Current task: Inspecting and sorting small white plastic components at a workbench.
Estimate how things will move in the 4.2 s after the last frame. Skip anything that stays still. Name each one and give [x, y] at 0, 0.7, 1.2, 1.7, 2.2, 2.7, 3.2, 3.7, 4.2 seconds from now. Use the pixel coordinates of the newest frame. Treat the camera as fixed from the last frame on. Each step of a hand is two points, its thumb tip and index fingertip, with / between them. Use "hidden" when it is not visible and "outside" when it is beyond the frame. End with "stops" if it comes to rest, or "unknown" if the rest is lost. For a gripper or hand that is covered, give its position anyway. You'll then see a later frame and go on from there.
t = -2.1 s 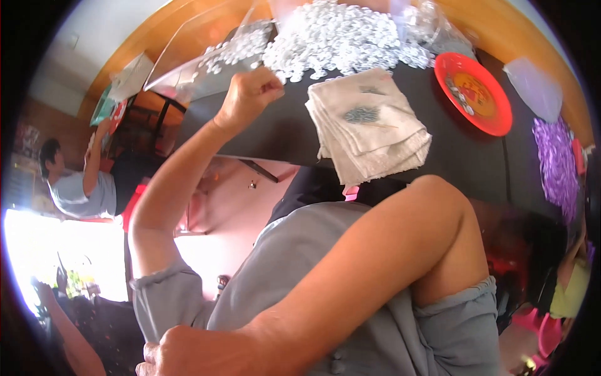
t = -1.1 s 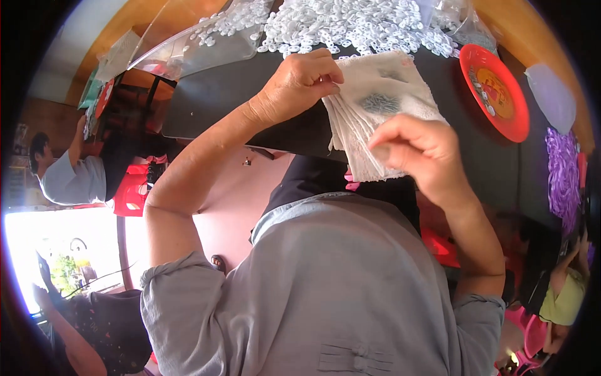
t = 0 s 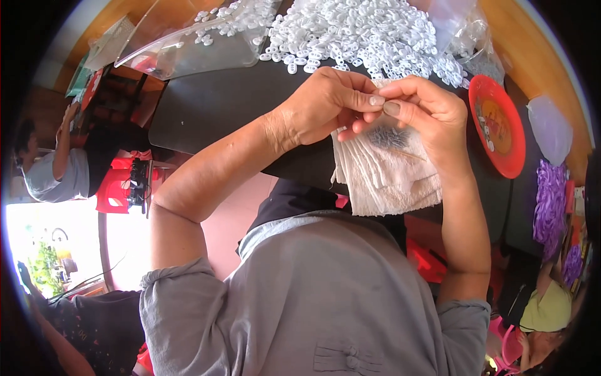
white plastic oval ring: hidden hidden hidden [386, 79] [399, 92] [398, 84] [391, 81] [391, 90] [392, 88]
left hand: [380, 100]/[378, 107] [339, 58]/[343, 54] [336, 62]/[335, 57] [381, 82]/[381, 74] [397, 100]/[392, 82] [397, 98]/[389, 88] [383, 75]/[384, 81] [387, 84]/[386, 89] [388, 86]/[386, 93]
right hand: [391, 105]/[385, 95] [392, 99]/[393, 96] [392, 101]/[393, 100] [412, 83]/[411, 81] [413, 83]/[411, 80] [407, 86]/[405, 83] stops

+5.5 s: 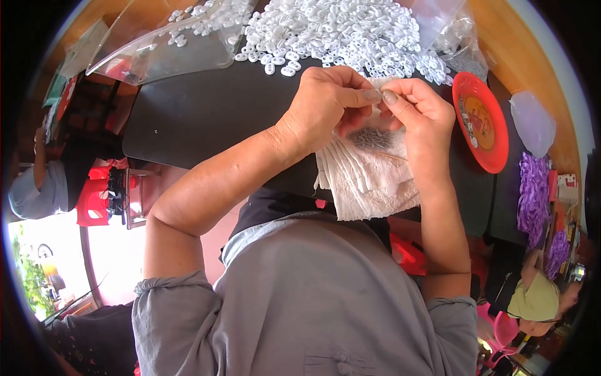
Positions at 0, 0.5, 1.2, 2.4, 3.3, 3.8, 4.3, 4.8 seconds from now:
white plastic oval ring: [378, 93] [377, 96] [371, 98] [372, 98] [371, 97] [371, 97] [372, 97] [369, 80]
white plastic oval insert: hidden hidden hidden hidden [396, 81] [386, 84] [401, 94] [389, 78]
right hand: [389, 92]/[384, 91] [388, 96]/[384, 95] [378, 96]/[375, 96] [399, 61]/[400, 53] [412, 87]/[408, 81] [395, 80]/[400, 80] [407, 93]/[406, 89] [396, 78]/[391, 80]

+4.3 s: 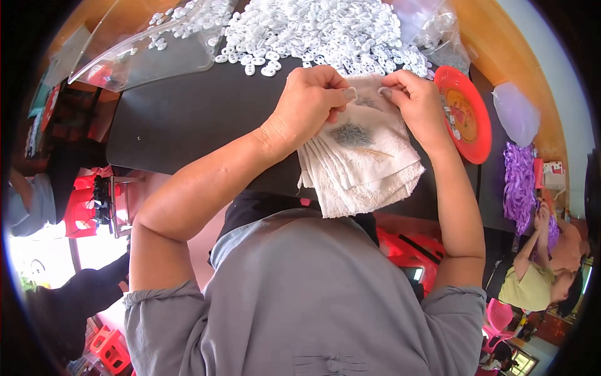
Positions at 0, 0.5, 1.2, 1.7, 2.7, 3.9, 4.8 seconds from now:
white plastic oval ring: [352, 94] [349, 78] [353, 83] [355, 86] [360, 92] [358, 107] [361, 88]
white plastic oval insert: [381, 90] [369, 75] [364, 81] [364, 82] [364, 88] [361, 103] [366, 82]
left hand: [351, 92]/[346, 99] [346, 77]/[345, 86] [349, 82]/[347, 87] [348, 90]/[344, 95] [365, 101]/[370, 84] [370, 121]/[363, 98] [353, 86]/[352, 86]
right hand: [388, 89]/[387, 84] [376, 75]/[371, 77] [375, 78]/[369, 79] [373, 81]/[367, 84] [377, 84]/[365, 95] [374, 99]/[368, 112] [376, 84]/[370, 93]

